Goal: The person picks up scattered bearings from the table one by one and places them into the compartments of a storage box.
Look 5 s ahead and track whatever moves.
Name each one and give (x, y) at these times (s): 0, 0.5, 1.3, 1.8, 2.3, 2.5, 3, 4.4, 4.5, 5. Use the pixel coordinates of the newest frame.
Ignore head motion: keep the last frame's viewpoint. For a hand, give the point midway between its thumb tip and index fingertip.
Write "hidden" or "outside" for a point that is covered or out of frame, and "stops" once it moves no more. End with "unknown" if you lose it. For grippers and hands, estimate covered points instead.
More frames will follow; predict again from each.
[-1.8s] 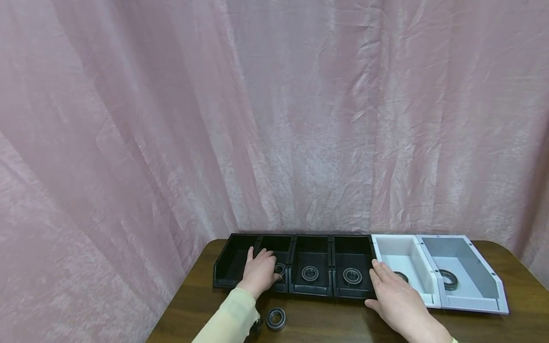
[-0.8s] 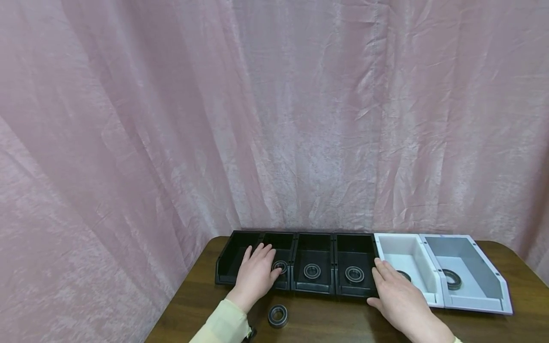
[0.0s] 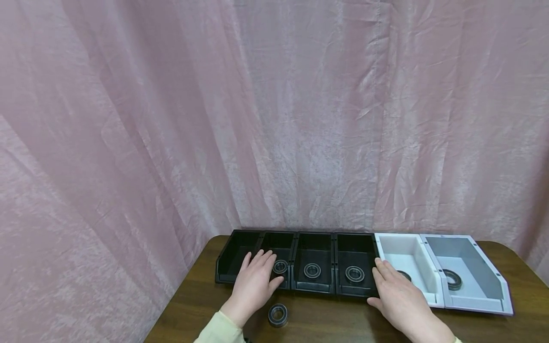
left hand: (277, 267) (278, 274) (280, 288) (282, 295) (283, 299) (283, 300) (282, 303) (279, 316) stops

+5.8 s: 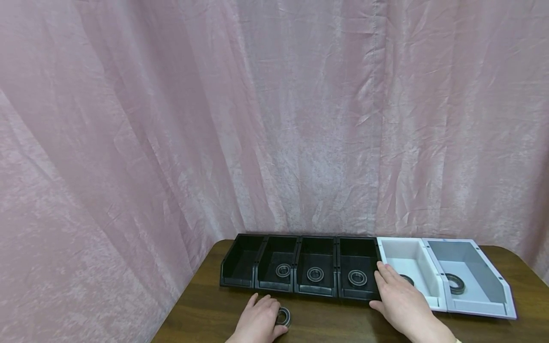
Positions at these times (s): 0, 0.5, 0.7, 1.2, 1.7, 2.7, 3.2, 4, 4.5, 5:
dark metal ball bearing: (281, 317) (282, 317) (282, 315) (281, 313) (280, 308) (276, 295) (272, 288) (266, 278) (263, 273) (259, 267)
left hand: (281, 320) (282, 320) (282, 319) (281, 316) (280, 311) (276, 297) (272, 290) (265, 280) (262, 274) (260, 268)

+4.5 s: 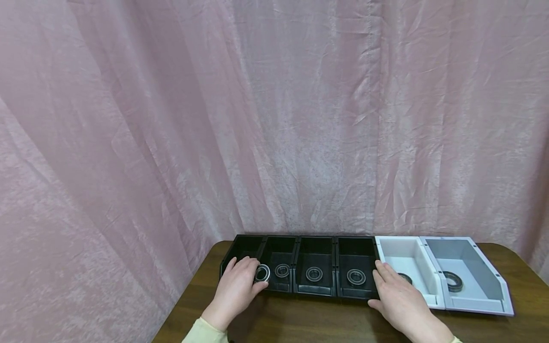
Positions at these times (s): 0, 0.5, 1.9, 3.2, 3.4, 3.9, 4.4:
dark metal ball bearing: (262, 273) (258, 267) (244, 255) (245, 265) stops
left hand: (261, 275) (259, 268) (243, 255) (244, 266) stops

